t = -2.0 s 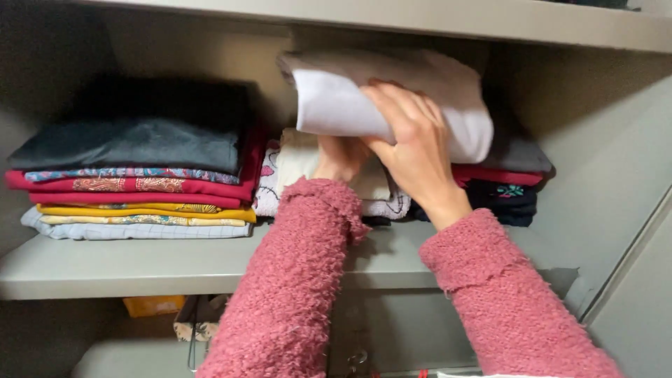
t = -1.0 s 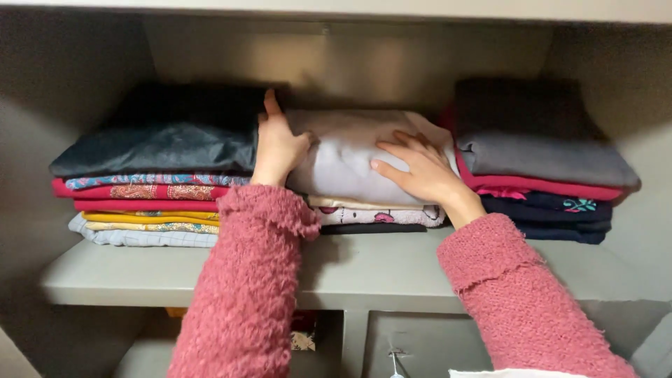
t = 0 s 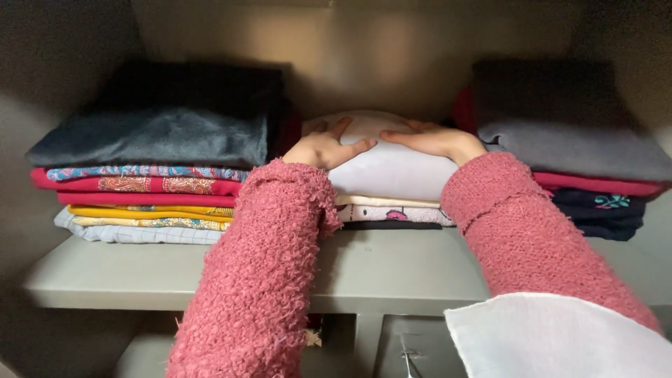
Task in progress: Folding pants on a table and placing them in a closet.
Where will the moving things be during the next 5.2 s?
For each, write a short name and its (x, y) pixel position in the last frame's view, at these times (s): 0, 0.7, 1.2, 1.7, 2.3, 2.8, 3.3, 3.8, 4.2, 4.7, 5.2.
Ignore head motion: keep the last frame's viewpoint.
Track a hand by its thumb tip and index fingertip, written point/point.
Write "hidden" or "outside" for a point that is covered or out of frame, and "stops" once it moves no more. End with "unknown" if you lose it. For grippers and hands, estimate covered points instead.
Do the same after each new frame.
folded pale lavender pants: (383, 160) (393, 151) (374, 160) (374, 160) (374, 160) hidden hidden hidden hidden hidden hidden
left hand: (375, 139)/(350, 121) (346, 107)/(342, 106) (360, 296)/(368, 271) outside outside outside unknown
right hand: (383, 132)/(405, 122) (404, 121)/(410, 123) (374, 304)/(373, 256) outside outside outside unknown

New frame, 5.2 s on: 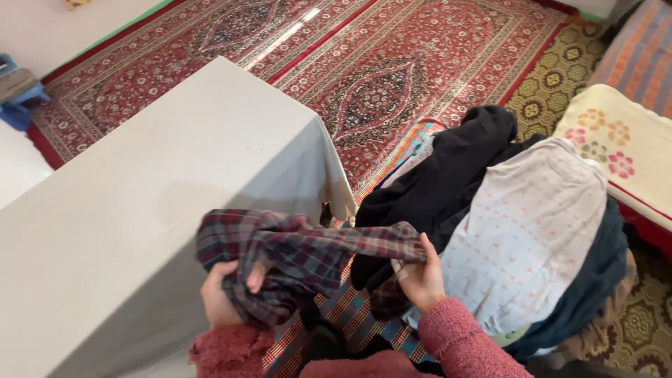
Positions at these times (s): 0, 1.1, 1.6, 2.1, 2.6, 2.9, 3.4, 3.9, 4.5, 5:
maroon and gray plaid pants: (289, 257) outside (57, 208) (97, 213) (156, 240) (129, 226) (127, 216) (156, 237) (121, 215) (124, 213)
left hand: (235, 262)/(246, 285) outside outside outside outside (44, 259)/(34, 245) (31, 255)/(39, 256) (107, 234)/(111, 229) (174, 224)/(181, 215) (187, 221)/(191, 215)
right hand: (419, 233)/(407, 230) (229, 62)/(234, 62) (243, 86)/(245, 85) (251, 84)/(247, 81) (277, 96)/(288, 92) (282, 107)/(287, 104) (277, 84)/(277, 80) (276, 106)/(284, 102) (284, 103)/(289, 100) (276, 100)/(286, 100)

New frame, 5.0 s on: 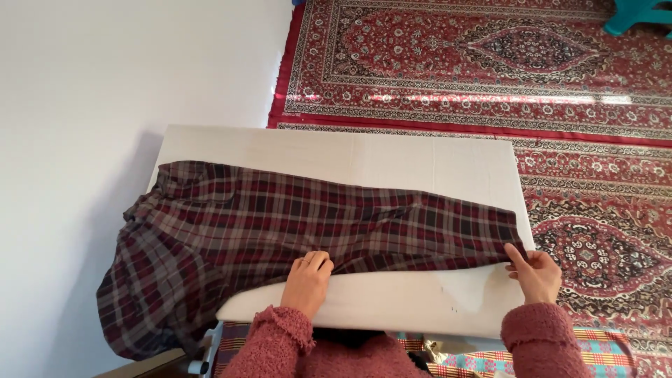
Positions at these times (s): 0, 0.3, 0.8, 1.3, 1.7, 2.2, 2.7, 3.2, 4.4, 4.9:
maroon and gray plaid pants: (289, 226) (291, 226) (289, 226) (288, 229) (283, 218) (273, 222) (267, 219) (283, 227) (292, 227) (287, 233)
left hand: (321, 272)/(329, 269) (320, 276)/(332, 259) (324, 275)/(328, 276) (352, 281)/(359, 264) (344, 225)/(354, 212) (356, 202)/(351, 191) (350, 185)/(358, 185) (344, 239)/(345, 228) (172, 337)/(191, 329) (153, 294)/(113, 296)
right hand: (511, 247)/(522, 258) (518, 256)/(533, 254) (523, 254)/(535, 253) (403, 272)/(382, 264) (372, 285)/(349, 273) (372, 284)/(349, 275) (372, 285)/(348, 273) (446, 257)/(452, 249) (508, 264)/(518, 252) (508, 264)/(517, 253)

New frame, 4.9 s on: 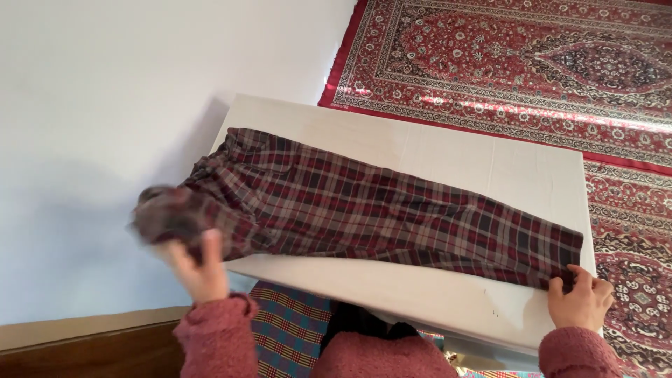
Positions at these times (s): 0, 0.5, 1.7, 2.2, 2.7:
maroon and gray plaid pants: (336, 208) (346, 209) (356, 219) (354, 212) (354, 204)
left hand: (214, 238)/(180, 234) (267, 231)/(257, 218) (313, 186)/(339, 177) (264, 142)/(279, 128) (278, 160)/(284, 153)
right hand: (559, 281)/(570, 272) (559, 283)/(567, 273) (533, 262)/(536, 248) (573, 279)/(587, 277) (528, 240)/(536, 247)

